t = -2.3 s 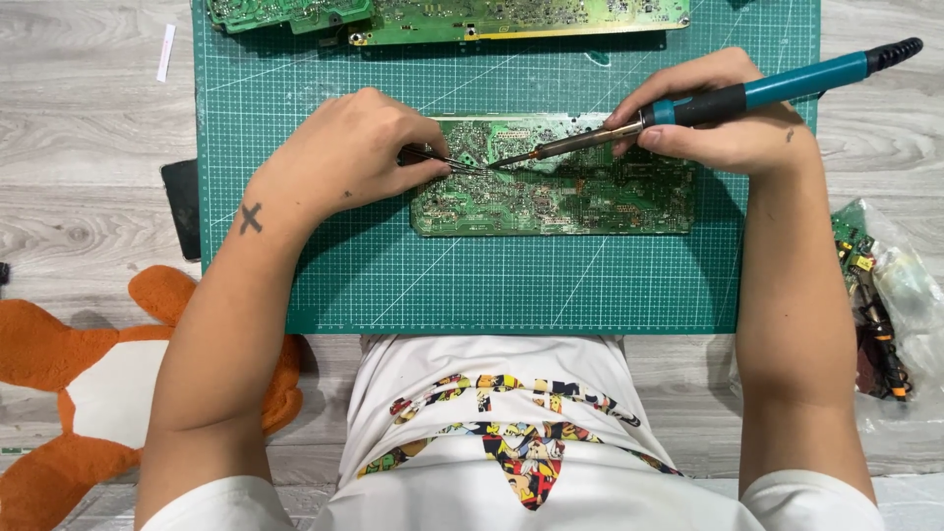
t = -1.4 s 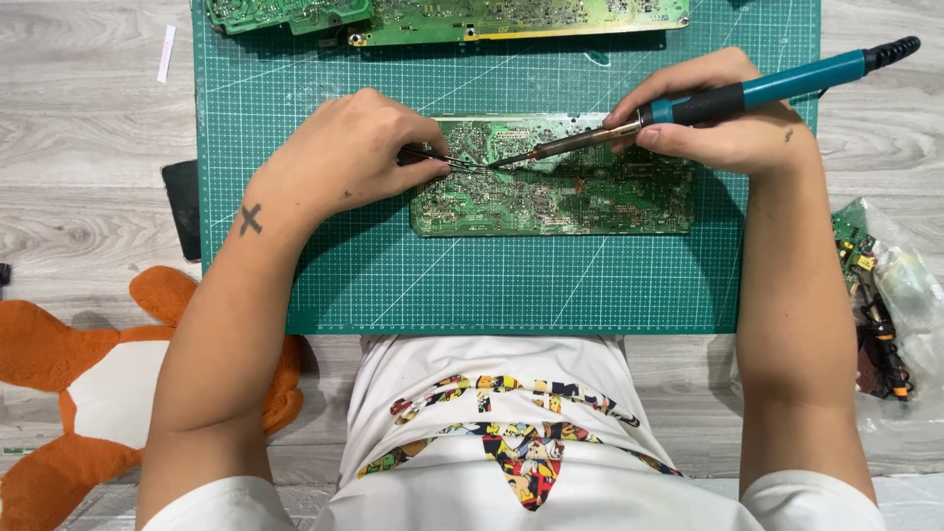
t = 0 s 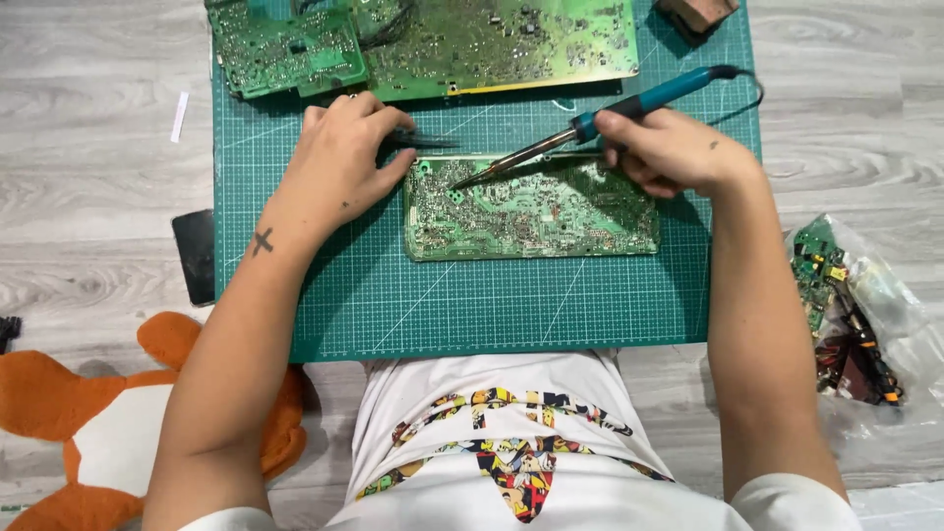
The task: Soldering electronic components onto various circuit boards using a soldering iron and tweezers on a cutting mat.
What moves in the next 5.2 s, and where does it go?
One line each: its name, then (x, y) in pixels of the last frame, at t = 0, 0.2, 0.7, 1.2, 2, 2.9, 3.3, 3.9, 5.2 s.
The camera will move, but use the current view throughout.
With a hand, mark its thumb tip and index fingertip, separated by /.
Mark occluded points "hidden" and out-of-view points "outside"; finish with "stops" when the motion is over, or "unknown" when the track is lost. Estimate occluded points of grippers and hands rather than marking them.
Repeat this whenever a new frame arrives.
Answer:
teal soldering iron: (602, 121) (596, 119) (595, 116) (595, 116) (595, 116) (577, 118) (621, 65) (704, 44) (630, 91)
black tweezers: (413, 142) (413, 147) (406, 145) (406, 145) (406, 145) (411, 145) (421, 135) (446, 142) (436, 163)
left hand: (406, 154)/(405, 127) (394, 157)/(392, 126) (248, 207)/(186, 165) (225, 258)/(227, 249) (467, 261)/(421, 123) (398, 142)/(407, 136) (404, 138)/(410, 128) (430, 140)/(438, 128) (451, 167)/(435, 159)
right hand: (600, 117)/(621, 170) (601, 130)/(641, 181) (771, 202)/(819, 142) (740, 243)/(753, 189) (740, 237)/(770, 200) (643, 113)/(630, 86) (664, 50)/(701, 8) (787, 19)/outside (616, 101)/(628, 70)

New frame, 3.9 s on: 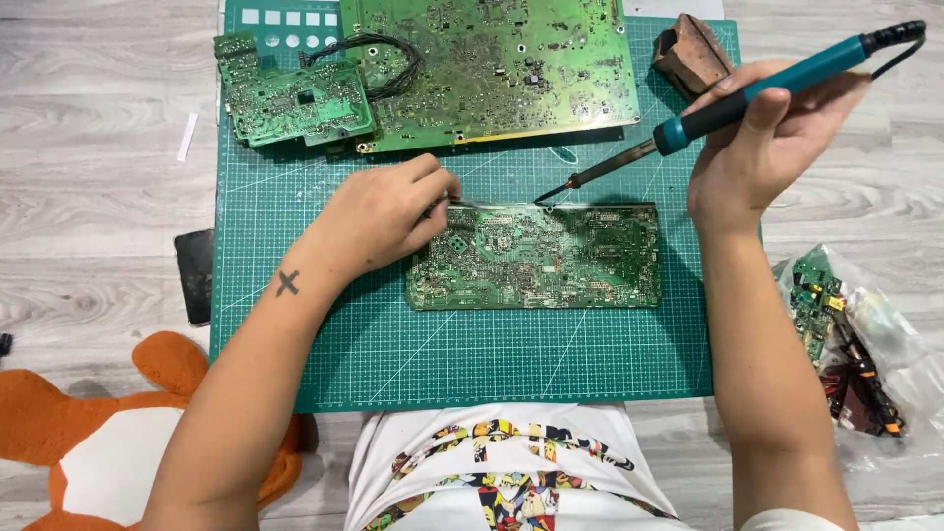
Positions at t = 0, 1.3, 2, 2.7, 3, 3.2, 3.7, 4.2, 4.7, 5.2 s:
teal soldering iron: (701, 124) (630, 158) (663, 161) (655, 163) (657, 164) (651, 167) (648, 169) stops
black tweezers: (454, 204) (444, 223) stops
left hand: (439, 201)/(447, 190) (458, 226)/(443, 218) stops
right hand: (778, 109)/(823, 50) (617, 167)/(628, 140) (650, 157)/(617, 157) (642, 161)/(612, 160) (644, 163)/(616, 158) (639, 167)/(611, 160) (638, 168)/(609, 163) (635, 172)/(606, 167) stops

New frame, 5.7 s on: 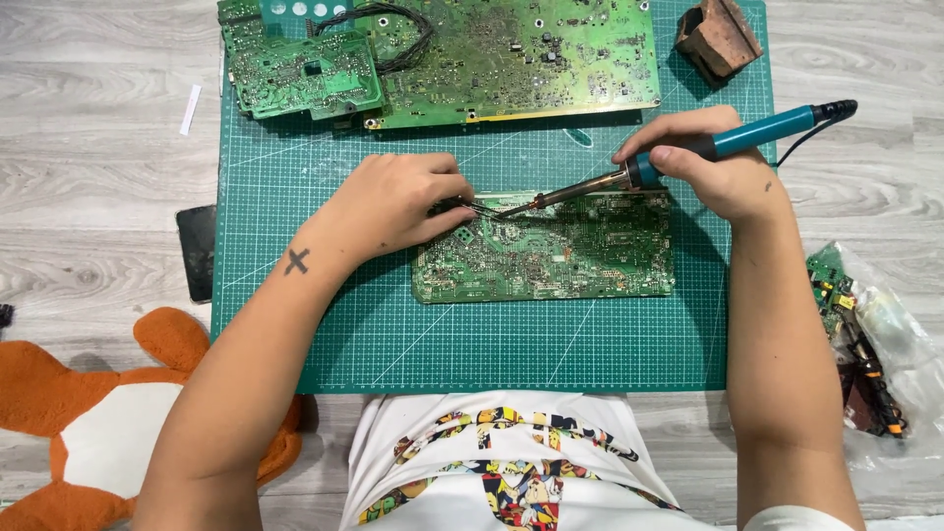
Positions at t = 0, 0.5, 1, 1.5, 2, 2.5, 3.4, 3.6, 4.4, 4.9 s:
black tweezers: (462, 204) (462, 203) (462, 202) (463, 198) (460, 198) (458, 201) (451, 196) (443, 197) (449, 203) (436, 183)
left hand: (466, 207)/(464, 197) (466, 211)/(463, 201) (466, 209)/(464, 197) (464, 205)/(462, 193) (461, 202)/(461, 192) (461, 206)/(461, 197) (454, 201)/(453, 193) (444, 201)/(450, 192) (451, 202)/(453, 198) (437, 181)/(438, 176)

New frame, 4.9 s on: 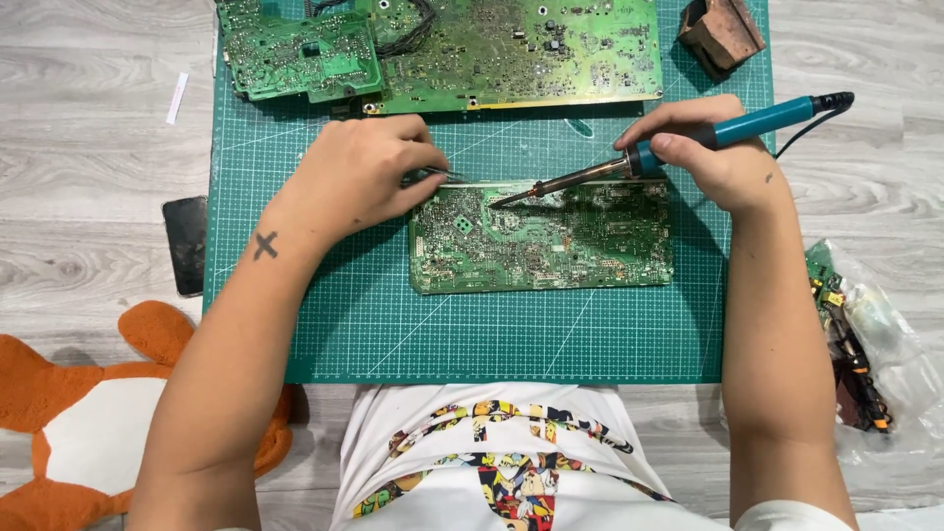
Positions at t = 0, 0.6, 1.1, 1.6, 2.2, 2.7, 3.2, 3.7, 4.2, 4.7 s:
teal soldering iron: (665, 150) (665, 150) (665, 150) (656, 154) (656, 155) (657, 157) (657, 156) (702, 140) (749, 136) (744, 139)
black tweezers: (435, 173) (437, 154) (441, 179) (435, 181) (439, 182) (436, 181) (444, 187) (458, 189) stops
left hand: (436, 170)/(438, 165) (432, 148)/(437, 140) (436, 180)/(439, 171) (429, 182)/(431, 176) (431, 181)/(433, 175) (430, 182)/(429, 173) (439, 183)/(441, 175) (446, 175)/(422, 182) (445, 183)/(431, 182) (445, 180)/(437, 178)
right hand: (655, 150)/(626, 139) (655, 150)/(625, 140) (655, 150)/(625, 140) (644, 156)/(618, 144) (645, 157)/(619, 145) (646, 157)/(620, 147) (643, 157)/(620, 145) (701, 138)/(669, 120) (748, 129)/(717, 117) (740, 139)/(712, 124)

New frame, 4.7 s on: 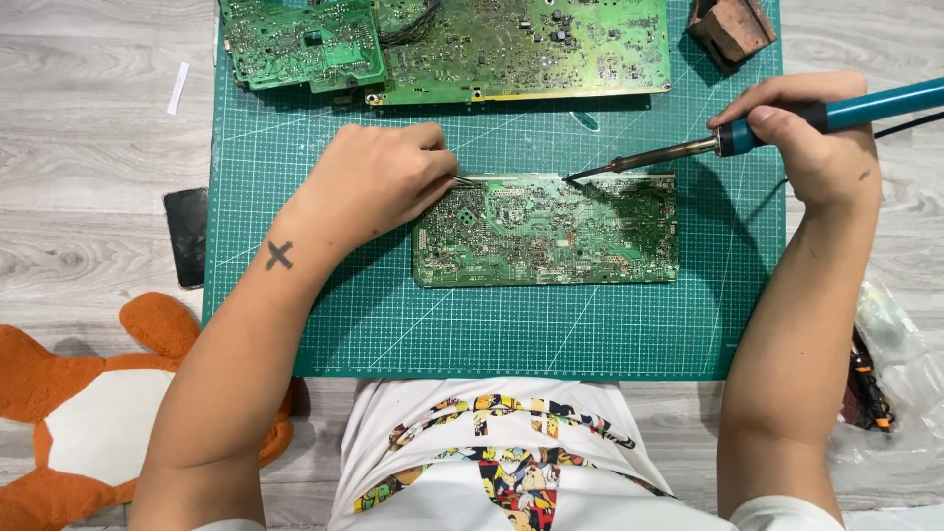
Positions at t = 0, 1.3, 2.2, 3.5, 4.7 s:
teal soldering iron: (757, 130) (683, 141) (674, 144) stops
right hand: (753, 130)/(724, 113) (673, 140)/(646, 126) (664, 146)/(634, 129) stops

